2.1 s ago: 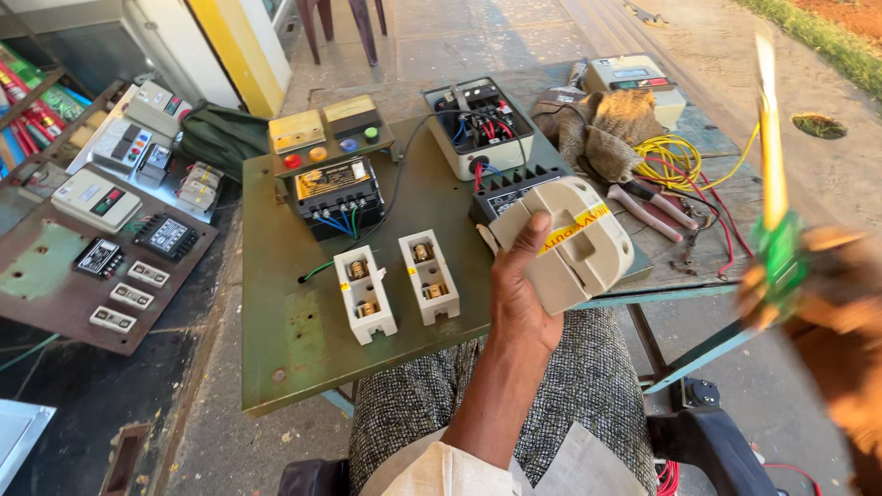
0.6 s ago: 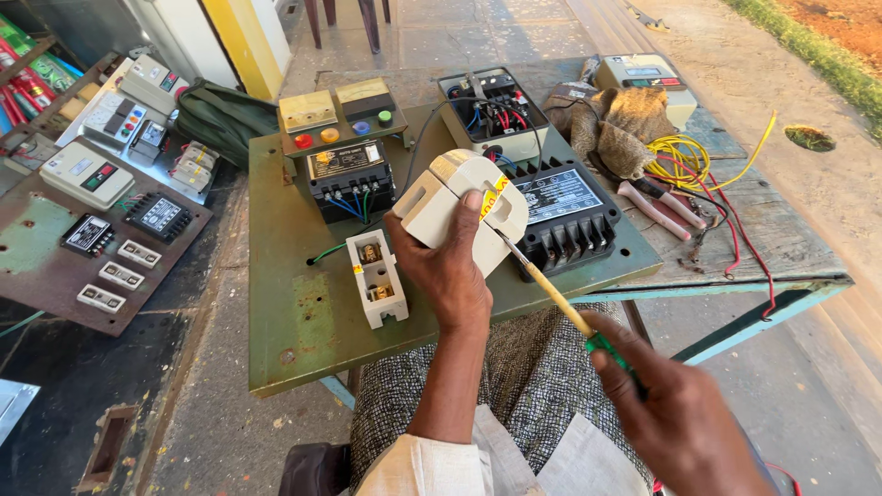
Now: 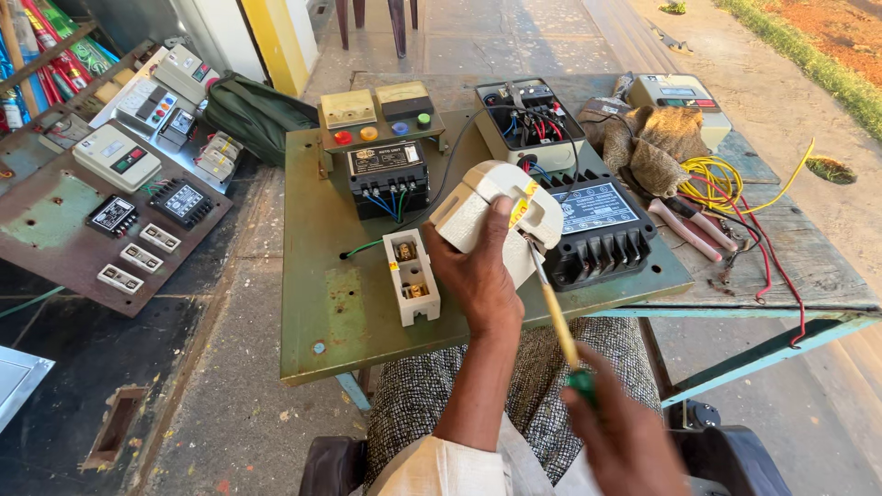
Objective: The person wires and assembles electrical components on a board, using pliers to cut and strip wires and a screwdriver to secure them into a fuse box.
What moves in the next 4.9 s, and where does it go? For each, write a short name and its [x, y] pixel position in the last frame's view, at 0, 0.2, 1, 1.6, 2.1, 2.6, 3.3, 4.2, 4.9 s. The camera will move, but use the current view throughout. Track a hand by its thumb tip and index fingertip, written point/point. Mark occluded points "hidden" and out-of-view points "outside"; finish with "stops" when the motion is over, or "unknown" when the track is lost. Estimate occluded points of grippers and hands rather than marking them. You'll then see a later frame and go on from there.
white ceramic fuse base: [475, 231] [505, 236] [604, 296] [577, 287] [573, 297] [530, 262] [535, 269] [546, 282] [553, 289]
white ceramic fuse carrier: [524, 201] [557, 209] [660, 309] [616, 323] [636, 302] [579, 232] [584, 239] [600, 255] [610, 268]
green-handled screwdriver: [561, 328] [704, 321] [708, 225] [637, 235] [674, 211] [622, 334] [659, 366] [697, 326] [617, 401]
left hand: [501, 204]/[462, 198] [540, 210]/[500, 191] [630, 255]/[605, 232] [579, 227]/[561, 271] [588, 292]/[607, 256] [543, 242]/[522, 207] [552, 262]/[528, 215] [555, 261]/[538, 230] [565, 266]/[553, 250]
right hand: [570, 400]/[579, 346] [664, 353]/[678, 340] [648, 282]/[672, 255] [571, 344]/[622, 283] [614, 309]/[622, 252] [642, 357]/[612, 327] [665, 347]/[613, 316] [714, 344]/[685, 302] [623, 396]/[600, 337]

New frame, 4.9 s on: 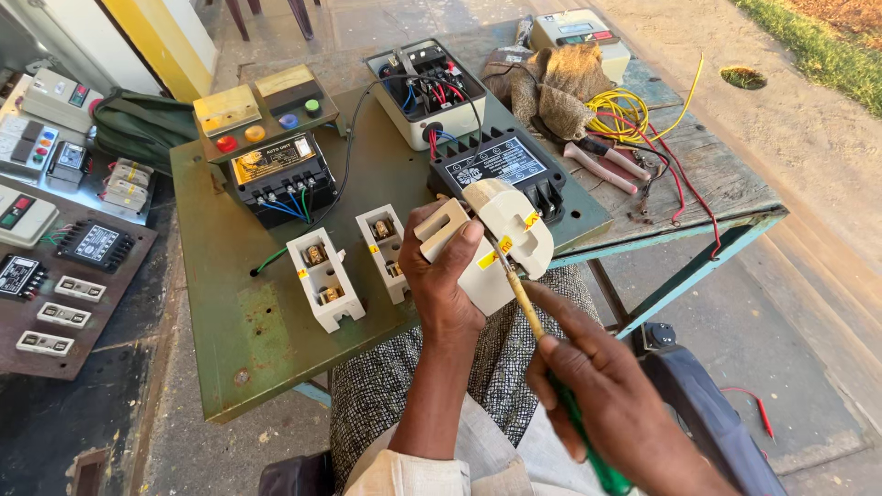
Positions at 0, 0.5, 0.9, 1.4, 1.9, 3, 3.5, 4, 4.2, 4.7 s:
white ceramic fuse base: [464, 256] [477, 259] [541, 290] [589, 305] [633, 283] [651, 406] [653, 410] [714, 408] [760, 412] [601, 302]
white ceramic fuse carrier: [514, 225] [527, 226] [607, 292] [648, 313] [741, 304] [638, 490] [618, 451] hidden hidden hidden
green-handled screwdriver: [544, 351] [623, 309] [647, 213] [705, 234] outside [677, 495] [650, 461] [764, 422] [847, 353] [702, 192]
left hand: [469, 232]/[458, 217] [464, 234]/[459, 224] [545, 266]/[543, 244] [606, 257]/[602, 257] [624, 225]/[640, 244] [663, 384]/[654, 389] [660, 394]/[638, 384] [724, 419]/[726, 389] [766, 414]/[764, 386] [597, 269]/[582, 243]
right hand: [546, 346]/[523, 293] [643, 329]/[616, 298] [599, 298]/[601, 232] [646, 319]/[634, 251] [735, 307]/[769, 254] [635, 484]/outside [614, 458]/[629, 466] [742, 440]/[730, 435] [840, 383]/[819, 365] [674, 224]/[681, 218]

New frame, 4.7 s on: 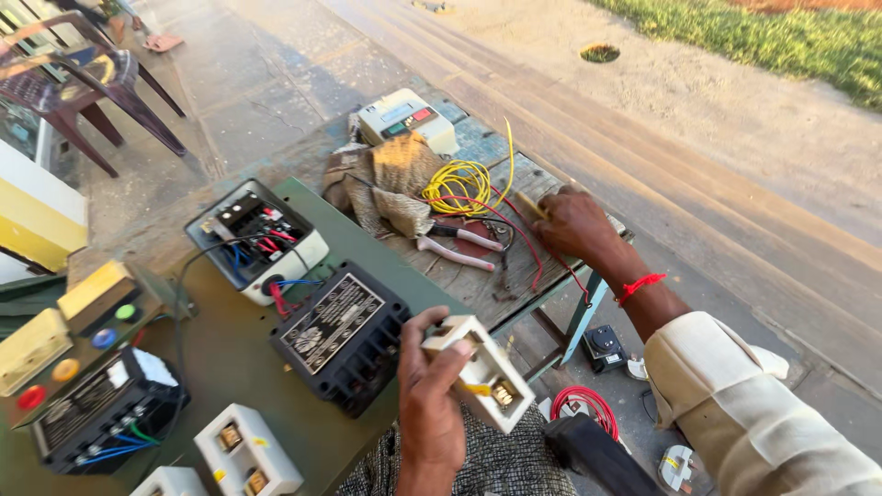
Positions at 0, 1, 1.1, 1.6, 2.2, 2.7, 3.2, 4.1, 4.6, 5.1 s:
white ceramic fuse base: [478, 373] [477, 374] [479, 379] [430, 356] [410, 337] [415, 338] [415, 338] [385, 317] stops
pink-handled pliers: [452, 242] [450, 219] [433, 212] [393, 178] [355, 194] [355, 194] [355, 194] [370, 178] [408, 113] [436, 118]
brown rag: [384, 182] [384, 182] [384, 182] [389, 182] [366, 182] [366, 182] [366, 182] [391, 193] [415, 148] [433, 144]
coil of yellow wire: [459, 187] [459, 187] [459, 187] [459, 187] [459, 187] [459, 187] [459, 187] [474, 202] [484, 182] [475, 183]
red and black wires: [521, 229] [521, 229] [521, 229] [521, 229] [521, 229] [521, 229] [521, 229] [413, 233] [526, 202] [530, 203]
left hand: [460, 347]/[445, 312] [482, 355]/[464, 313] [487, 361]/[471, 318] [418, 329]/[410, 296] [396, 313]/[391, 283] [397, 314]/[395, 282] [396, 311]/[396, 282] [352, 288]/[359, 268] stops
right hand: [540, 224]/[545, 213] [481, 212]/[493, 206] [474, 197]/[484, 195] [420, 169]/[433, 165] [492, 256]/[499, 242] [496, 270]/[499, 261] [498, 254]/[499, 250] [412, 160]/[406, 158] [459, 112]/[457, 97] [478, 123]/[480, 109]

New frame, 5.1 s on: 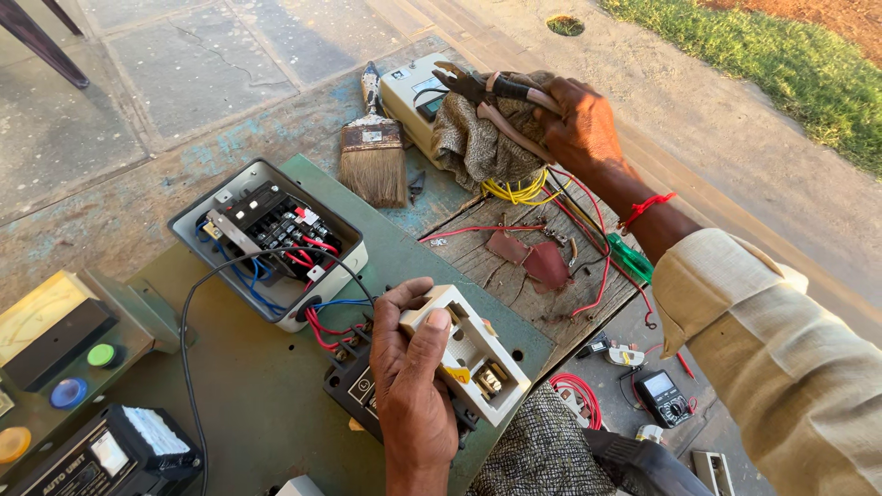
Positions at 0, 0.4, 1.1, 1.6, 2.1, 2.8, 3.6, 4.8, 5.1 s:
white ceramic fuse base: [467, 355] [465, 356] [461, 357] [456, 360] [452, 361] [452, 360] [462, 369] [527, 310] [500, 332]
pink-handled pliers: [499, 101] [465, 164] [477, 160] stops
coil of yellow wire: [518, 179] [527, 193] [535, 169] stops
red and black wires: [586, 209] [585, 233] [594, 217] stops
green panel board with mounted components: [273, 383] [273, 383] [273, 383] [273, 383] [273, 383] [273, 383] [273, 383] [256, 378] [246, 365]
left hand: [431, 314]/[426, 286] [429, 318]/[425, 287] [423, 320]/[418, 287] [418, 322]/[414, 291] [418, 324]/[412, 289] [416, 325]/[411, 289] [428, 335]/[417, 296] [478, 416]/[454, 287] [458, 423]/[442, 304]
right hand: [537, 112]/[542, 96] [503, 156]/[501, 122] [507, 230]/[499, 223] [541, 215]/[519, 204] [535, 284]/[516, 266] [593, 248]/[580, 241] [532, 415]/[518, 339] [535, 344]/[539, 320] [502, 377]/[528, 339]

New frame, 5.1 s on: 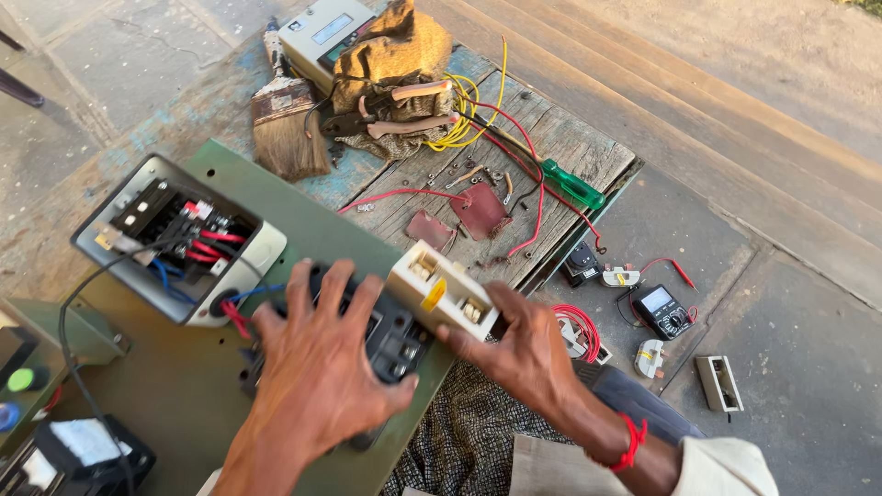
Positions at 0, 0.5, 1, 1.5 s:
white ceramic fuse base: [442, 293] [443, 308] [481, 233] [453, 271]
green panel board with mounted components: [186, 369] [197, 376] [202, 393] [205, 379]
left hand: [405, 391]/[373, 276] [392, 440]/[377, 340] [374, 412]/[380, 379] [381, 399]/[383, 355]
right hand: [445, 339]/[476, 294] [448, 349]/[471, 312] [482, 271]/[512, 238] [458, 307]/[487, 270]

